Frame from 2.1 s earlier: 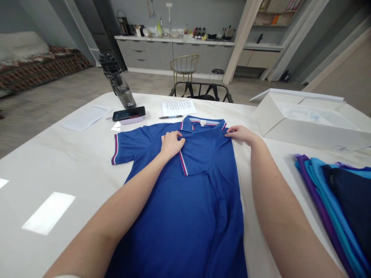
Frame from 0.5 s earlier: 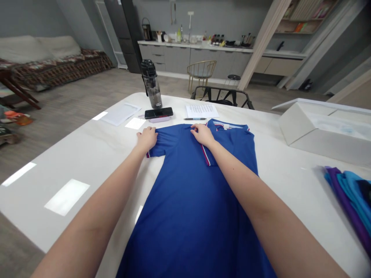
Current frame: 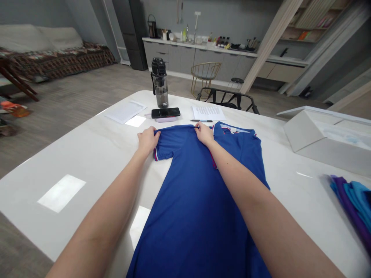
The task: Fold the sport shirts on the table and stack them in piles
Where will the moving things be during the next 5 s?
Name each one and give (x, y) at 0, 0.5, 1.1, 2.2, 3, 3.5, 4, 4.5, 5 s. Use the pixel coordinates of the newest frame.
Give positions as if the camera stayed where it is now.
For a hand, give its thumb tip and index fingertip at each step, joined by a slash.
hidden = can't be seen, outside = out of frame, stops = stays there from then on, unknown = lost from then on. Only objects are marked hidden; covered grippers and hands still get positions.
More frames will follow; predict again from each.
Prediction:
royal blue polo shirt with striped trim: (196, 192) (209, 193) (221, 193) (224, 194) (225, 212) (227, 227) (230, 242) (231, 251) (243, 261)
left hand: (159, 132)/(157, 132) (218, 130)/(212, 133) (222, 135)/(228, 132) (215, 124)/(218, 121) (228, 185)/(229, 171) (220, 219)/(214, 210) (208, 229)/(205, 219) (201, 265)/(191, 249) outside
right hand: (196, 128)/(195, 128) (215, 128)/(214, 128) (245, 139)/(246, 150) (258, 145)/(257, 142) (243, 175)/(243, 163) (230, 203)/(224, 194) (222, 224)/(213, 210) (226, 230)/(220, 221) (208, 251)/(203, 242)

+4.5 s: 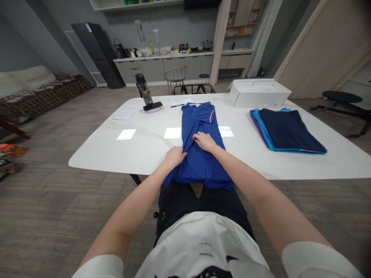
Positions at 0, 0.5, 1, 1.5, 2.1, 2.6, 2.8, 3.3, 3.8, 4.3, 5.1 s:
royal blue polo shirt with striped trim: (199, 147) (200, 142) (200, 140) (203, 140) (204, 142) (203, 142) (203, 141) (203, 141) (203, 142) (203, 142) (202, 126)
left hand: (186, 153)/(182, 153) (183, 165)/(181, 160) (180, 163)/(177, 167) (199, 175)/(199, 174) (198, 171)/(195, 171) (191, 169)/(199, 172) (186, 167)/(197, 171) (179, 169)/(192, 172) (184, 174)/(191, 178) (191, 170)/(192, 172) (190, 137)/(195, 132)
right hand: (195, 140)/(193, 140) (188, 149)/(186, 149) (189, 151)/(186, 151) (201, 154)/(197, 152) (202, 153)/(198, 153) (206, 159)/(202, 160) (207, 159)/(202, 161) (220, 158)/(216, 162) (233, 176)/(227, 176) (229, 173)/(227, 174) (218, 133)/(218, 132)

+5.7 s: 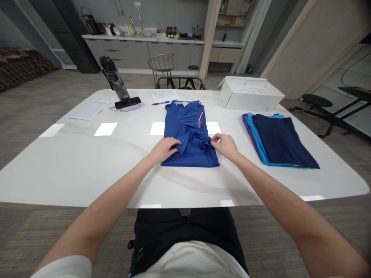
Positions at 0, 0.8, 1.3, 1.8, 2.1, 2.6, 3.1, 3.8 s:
royal blue polo shirt with striped trim: (188, 134) (188, 135) (188, 136) (188, 135) (188, 135) (187, 133) (188, 126) (187, 122)
left hand: (177, 149)/(181, 145) (179, 146)/(182, 145) (177, 133)/(172, 133) (172, 123)/(169, 121) (176, 131)/(171, 132) (176, 125)/(173, 126) (171, 104)/(170, 106) (171, 94)/(170, 94)
right hand: (213, 142)/(211, 142) (217, 141)/(218, 141) (210, 132)/(217, 136) (209, 122)/(211, 123) (203, 135)/(206, 135) (202, 124)/(202, 124) (201, 110)/(202, 108) (199, 101)/(199, 99)

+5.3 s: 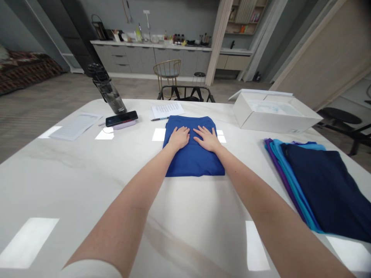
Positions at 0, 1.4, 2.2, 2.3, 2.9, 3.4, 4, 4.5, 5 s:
royal blue polo shirt with striped trim: (193, 147) (193, 150) (194, 158) (194, 162) (199, 203) (195, 182) (193, 180) (197, 183) (282, 217)
left hand: (190, 134)/(191, 130) (190, 174)/(187, 159) (162, 185)/(169, 182) (160, 191)/(169, 186) (159, 244)/(164, 239) (169, 171)/(172, 161) (178, 147)/(171, 143) (188, 145)/(186, 139) (310, 160)/(320, 146)
right hand: (194, 137)/(193, 129) (199, 171)/(202, 156) (225, 186)/(216, 181) (228, 191)/(217, 186) (238, 242)/(229, 237) (224, 169)/(222, 166) (209, 149)/(214, 145) (223, 152)/(226, 141) outside/(359, 164)

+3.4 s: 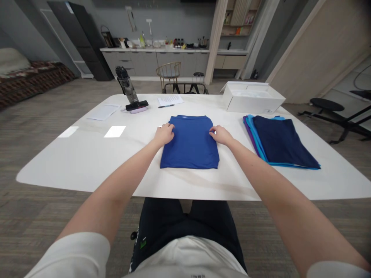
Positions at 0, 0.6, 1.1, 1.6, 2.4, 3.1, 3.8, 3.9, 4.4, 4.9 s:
royal blue polo shirt with striped trim: (190, 142) (190, 147) (192, 143) (231, 137) (294, 148) (275, 146) (279, 146) (279, 145) (242, 141) (158, 137)
stack of folded navy, turquoise and purple shirts: (277, 141) (277, 141) (277, 141) (277, 141) hidden hidden hidden hidden hidden (157, 137)
left hand: (173, 133)/(175, 128) (179, 123)/(174, 121) (185, 116)/(184, 112) (237, 102)/(242, 96) (272, 118)/(272, 113) (277, 121)/(277, 116) (278, 136)/(274, 129) (274, 136)/(273, 130) (232, 132)/(231, 128) (167, 127)/(165, 123)
right hand: (210, 133)/(209, 132) (201, 125)/(206, 123) (209, 121)/(211, 114) (269, 112)/(268, 107) (327, 116)/(324, 114) (279, 119)/(274, 115) (295, 138)/(295, 133) (294, 139)/(295, 134) (254, 137)/(255, 129) (170, 134)/(175, 124)

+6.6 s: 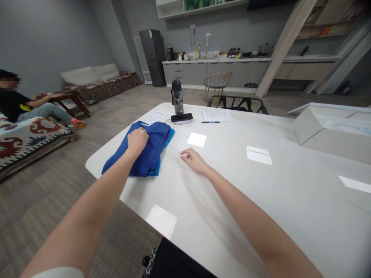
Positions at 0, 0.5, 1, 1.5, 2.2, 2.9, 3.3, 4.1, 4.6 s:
royal blue polo shirt with striped trim: (140, 151) (142, 149) (192, 143) (265, 183) (261, 207) (266, 211) (268, 205) (268, 204) (271, 206)
left hand: (145, 133)/(145, 135) (153, 128)/(152, 129) (248, 161)/(253, 164) outside (269, 170)/(259, 157) (265, 160)/(265, 162) (264, 158)/(264, 160) (262, 156)/(261, 138) (248, 127)/(250, 129)
right hand: (181, 157)/(180, 156) (192, 160)/(191, 158) (264, 159)/(260, 160) (270, 187)/(270, 174) (249, 196)/(251, 187) (274, 172)/(279, 173) (269, 169)/(277, 172) (264, 144)/(261, 142) (268, 151)/(271, 144)

